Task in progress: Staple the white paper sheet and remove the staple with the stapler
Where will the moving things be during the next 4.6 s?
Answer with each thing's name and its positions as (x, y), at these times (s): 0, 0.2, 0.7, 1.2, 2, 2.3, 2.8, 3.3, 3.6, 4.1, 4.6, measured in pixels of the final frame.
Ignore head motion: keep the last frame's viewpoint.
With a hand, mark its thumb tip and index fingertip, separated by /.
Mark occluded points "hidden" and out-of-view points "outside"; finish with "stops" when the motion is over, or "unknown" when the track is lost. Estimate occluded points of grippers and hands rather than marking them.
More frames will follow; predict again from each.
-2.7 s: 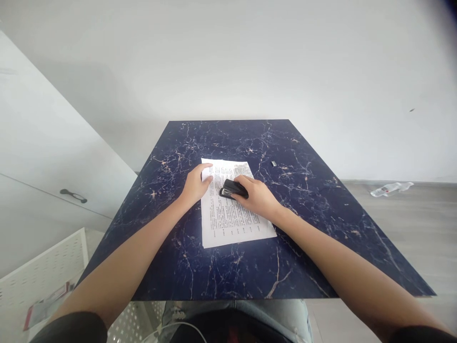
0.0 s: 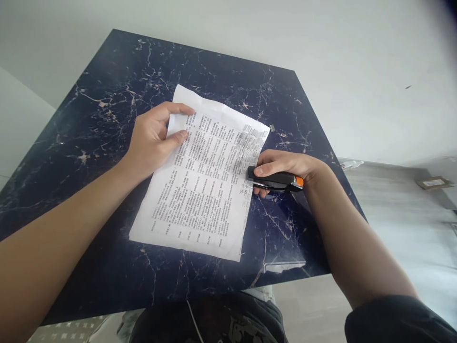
white printed paper sheets: (204, 175) (202, 171) (200, 173) (201, 176) (208, 179) (258, 200) (284, 206) (266, 198) (197, 189) (156, 185) (202, 177)
black and orange stapler: (275, 180) (272, 178) (288, 172) (286, 164) (216, 167) (265, 198) (294, 209) (274, 200) (211, 183) (161, 179) (211, 177)
left hand: (196, 136)/(193, 114) (194, 134)/(190, 111) (192, 134)/(189, 112) (187, 138)/(185, 122) (161, 124)/(173, 122) (158, 128)/(173, 121) (145, 126)/(159, 115) (41, 82)/(2, 69) (33, 84)/outside (29, 87)/outside (53, 93)/(15, 72)
right hand: (252, 174)/(250, 182) (248, 173)/(244, 179) (285, 163)/(270, 175) (285, 147)/(262, 161) (203, 164)/(204, 149) (265, 195)/(261, 172) (290, 151)/(284, 131) (243, 151)/(249, 124) (159, 133)/(174, 103) (102, 121)/(121, 98) (179, 146)/(176, 126)

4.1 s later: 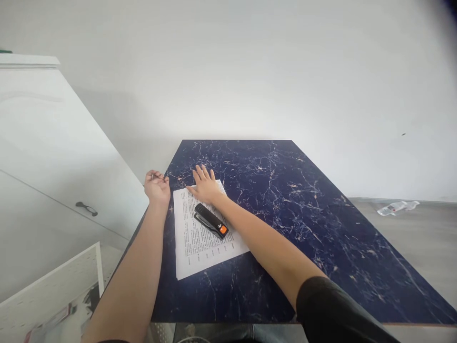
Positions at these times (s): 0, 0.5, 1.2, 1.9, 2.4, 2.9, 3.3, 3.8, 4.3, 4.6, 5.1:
white printed paper sheets: (208, 226) (239, 219) (256, 214) stops
black and orange stapler: (211, 221) (244, 220) (260, 217) (258, 219) (260, 198) (266, 195) (259, 205) stops
small silver staple strip: hidden hidden hidden hidden hidden hidden hidden (258, 194) (294, 183) stops
left hand: (164, 176)/(153, 174) (171, 177)/(162, 172) (226, 180)/(232, 183) (228, 181)/(235, 185) (235, 183)/(244, 186) (238, 192)/(237, 187) (244, 197)/(238, 191) (247, 195)/(244, 188) (208, 182)/(209, 175) (209, 182)/(209, 176) (210, 182)/(211, 178)
right hand: (186, 187)/(193, 174) (224, 198)/(220, 186) (277, 229)/(259, 212) (258, 222)/(255, 213) (268, 204)/(252, 193) (269, 199)/(259, 190) (257, 206)/(257, 193) (265, 197)/(261, 194) (294, 183)/(296, 186) (298, 178)/(300, 186) (299, 178)/(297, 186)

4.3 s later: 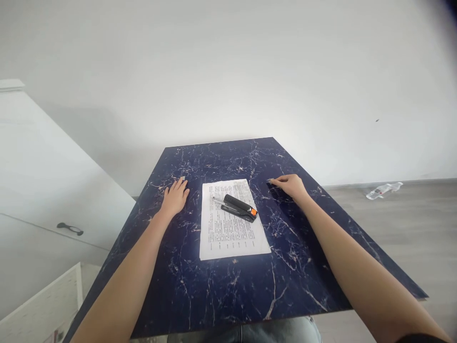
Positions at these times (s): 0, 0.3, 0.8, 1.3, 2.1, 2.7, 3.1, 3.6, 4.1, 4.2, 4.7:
small silver staple strip: (183, 178) (183, 178) hidden hidden (214, 201) (212, 202) (211, 203) hidden hidden hidden hidden
left hand: (188, 189)/(189, 182) (188, 189)/(190, 183) (189, 189)/(191, 184) (192, 189)/(195, 189) (221, 203)/(221, 204) (221, 205)/(222, 205) (218, 206)/(221, 203) (218, 204)/(219, 204) (215, 206)/(215, 195) (213, 207)/(213, 198) (212, 212)/(220, 205)
right hand: (271, 181)/(274, 184) (274, 175)/(278, 182) (275, 176)/(275, 183) (264, 179)/(267, 187) (238, 213)/(231, 205) stops

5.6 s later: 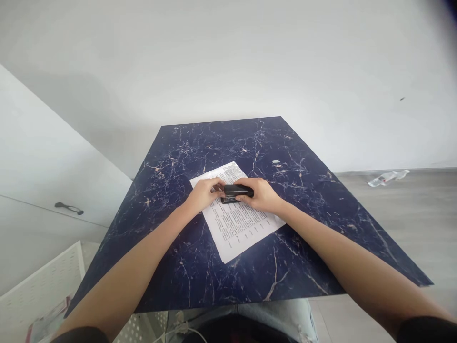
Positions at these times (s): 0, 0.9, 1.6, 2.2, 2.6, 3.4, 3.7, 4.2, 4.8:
white printed paper sheets: (232, 208) (223, 204) (223, 205) (225, 205) (224, 204) (224, 203) (223, 201) (224, 203) (226, 209)
black and orange stapler: (239, 193) (271, 172) (265, 183) (261, 184) (261, 185) (260, 187) (258, 188) (263, 183) (274, 172)
left hand: (222, 192)/(226, 189) (199, 174)/(195, 162) (206, 180)/(205, 170) (209, 180)/(207, 171) (210, 180)/(207, 171) (210, 181)/(208, 172) (211, 180)/(209, 171) (211, 181)/(209, 172) (210, 188)/(211, 172)
right hand: (238, 197)/(234, 190) (268, 175)/(269, 170) (260, 188)/(256, 184) (255, 169)/(261, 186) (256, 172)/(259, 185) (255, 175)/(261, 188) (252, 178)/(258, 190) (261, 167)/(268, 184) (267, 165)/(280, 174)

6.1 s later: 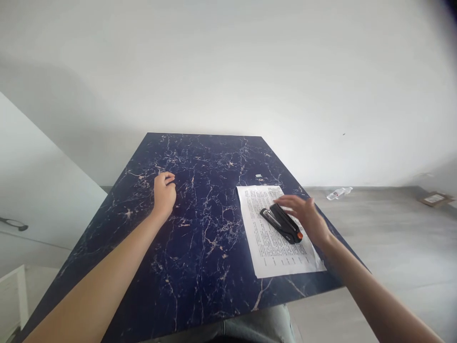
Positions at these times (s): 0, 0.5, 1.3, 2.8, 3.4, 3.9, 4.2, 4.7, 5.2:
white printed paper sheets: (274, 229) (274, 227) (166, 235) (225, 219) stops
black and orange stapler: (281, 223) (278, 221) (169, 224) (230, 212) (232, 199) (235, 196) (235, 205) (228, 203) (235, 206)
small silver staple strip: (258, 176) (258, 176) (258, 176) (258, 176) (258, 176) (258, 176) (258, 176) (258, 176) (233, 179)
left hand: (173, 186)/(173, 176) (121, 177)/(120, 174) unknown
right hand: (303, 196)/(279, 198) (247, 197)/(244, 181) (146, 198)/(147, 182) (242, 223)/(229, 209) (237, 206)/(230, 201) (242, 200)/(231, 196) (236, 210)/(227, 199) (223, 210)/(214, 210) (255, 182)/(259, 182)

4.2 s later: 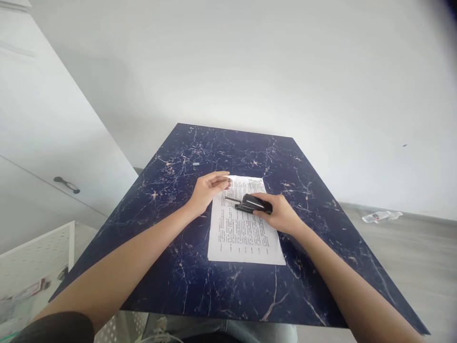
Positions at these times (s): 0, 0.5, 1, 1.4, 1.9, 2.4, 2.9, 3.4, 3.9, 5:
small silver staple strip: hidden hidden (281, 188) (282, 185) (280, 175) stops
small silver staple strip: (196, 164) (196, 164) (202, 167) (209, 171) (218, 176) (230, 199) (230, 197) hidden hidden hidden
left hand: (229, 184)/(229, 176) (243, 210)/(239, 199) (195, 170)/(196, 163) (197, 172)/(198, 172) (220, 180)/(219, 177) (233, 199)/(235, 200) (234, 203)/(236, 201) (235, 203)/(236, 200) (227, 204)/(235, 200) (238, 204)/(239, 199)
right hand: (256, 210)/(248, 197) (245, 208)/(235, 206) (281, 185)/(284, 186) (287, 181)/(284, 181) (287, 186)/(282, 181) (287, 186)/(281, 181) (286, 185)/(281, 181) (285, 186)/(280, 183) (279, 186)/(275, 183) (249, 212)/(244, 201)

